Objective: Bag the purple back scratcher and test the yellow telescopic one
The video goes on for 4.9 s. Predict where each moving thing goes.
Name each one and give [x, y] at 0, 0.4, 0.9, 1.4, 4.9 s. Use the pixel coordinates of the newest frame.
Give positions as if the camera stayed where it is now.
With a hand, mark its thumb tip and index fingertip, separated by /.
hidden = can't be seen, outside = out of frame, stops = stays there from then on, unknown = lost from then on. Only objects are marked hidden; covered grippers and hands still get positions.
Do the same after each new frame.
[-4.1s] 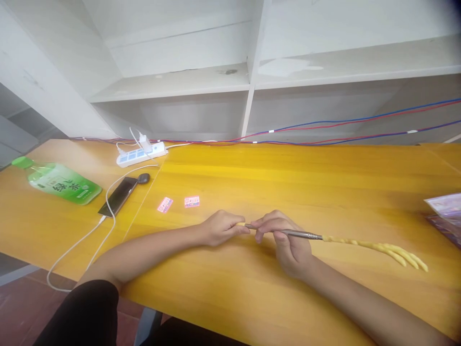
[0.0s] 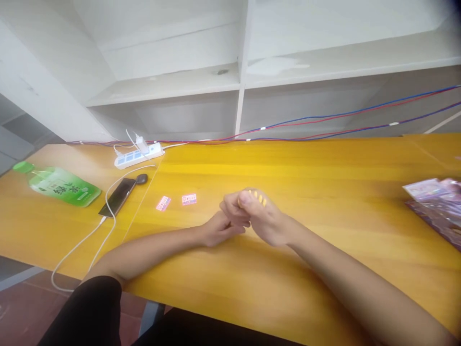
yellow telescopic back scratcher: [256, 200] [234, 152] [239, 156] [237, 156] [284, 114]
left hand: [246, 218]/[239, 228] [214, 158]/[211, 163] [225, 159]/[223, 160] [223, 153]/[221, 158] [98, 102]/[108, 111]
right hand: [237, 195]/[248, 218] [269, 154]/[263, 143] [263, 156]/[263, 154] [265, 156]/[273, 161] unknown

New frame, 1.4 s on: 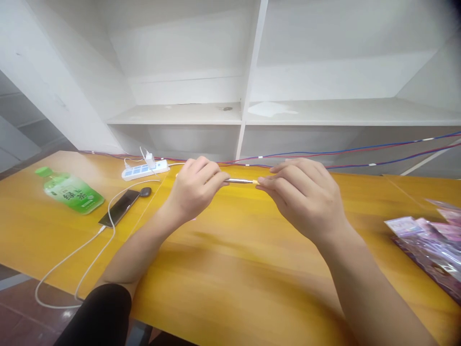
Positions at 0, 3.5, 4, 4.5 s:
yellow telescopic back scratcher: [240, 181] [277, 153] [238, 181] [236, 182]
left hand: [228, 178]/[226, 181] [137, 130]/[141, 136] [211, 175]/[217, 181] [213, 186]/[214, 187]

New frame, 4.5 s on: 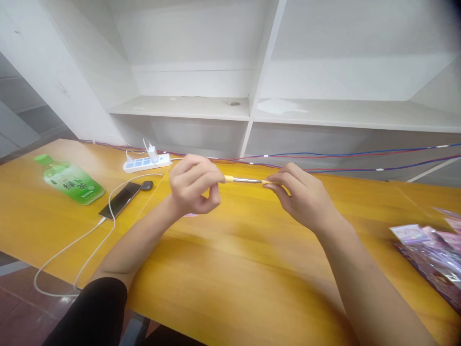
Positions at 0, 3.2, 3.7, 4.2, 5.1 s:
yellow telescopic back scratcher: [245, 180] [304, 150] [298, 149] [286, 150] [265, 183]
left hand: [221, 182]/[222, 183] [124, 125]/[149, 136] [100, 114]/[138, 139] [164, 137]/[175, 147] [239, 186]/[243, 185]

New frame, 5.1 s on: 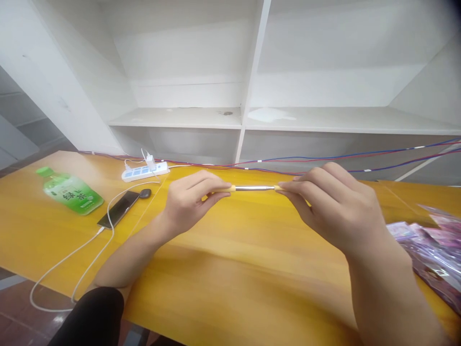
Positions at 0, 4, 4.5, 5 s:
yellow telescopic back scratcher: [254, 187] [293, 153] [283, 151] [252, 182]
left hand: [230, 192]/[233, 191] [143, 150]/[130, 146] [114, 150]/[95, 145] [215, 187]/[211, 186]

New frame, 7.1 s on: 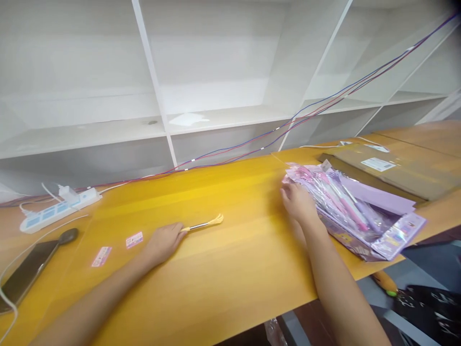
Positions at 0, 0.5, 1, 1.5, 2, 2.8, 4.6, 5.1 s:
bunch of bagged back scratchers: [333, 197] [332, 194] [329, 193] [326, 192] [316, 190] [319, 191] [390, 182] [398, 181]
right hand: [281, 190]/[282, 187] [313, 191]/[331, 189] [307, 192]/[321, 187] [306, 184]/[306, 182] [296, 186]/[304, 180] [327, 185]/[326, 181] [376, 191]/[372, 190] [376, 192]/[376, 189]

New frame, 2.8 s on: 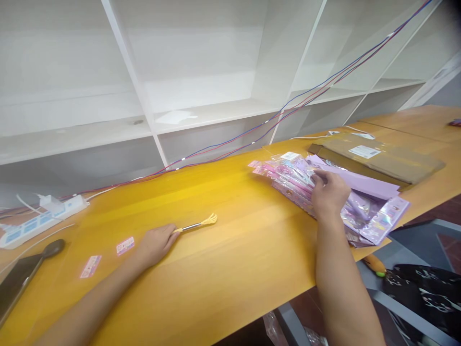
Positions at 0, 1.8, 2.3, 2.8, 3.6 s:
bunch of bagged back scratchers: [308, 183] [375, 170] [382, 168] [369, 172] [329, 188]
right hand: [316, 177]/[315, 172] [362, 179]/[358, 178] [363, 180]/[362, 177] [349, 183]/[355, 181] [331, 194]/[342, 179]

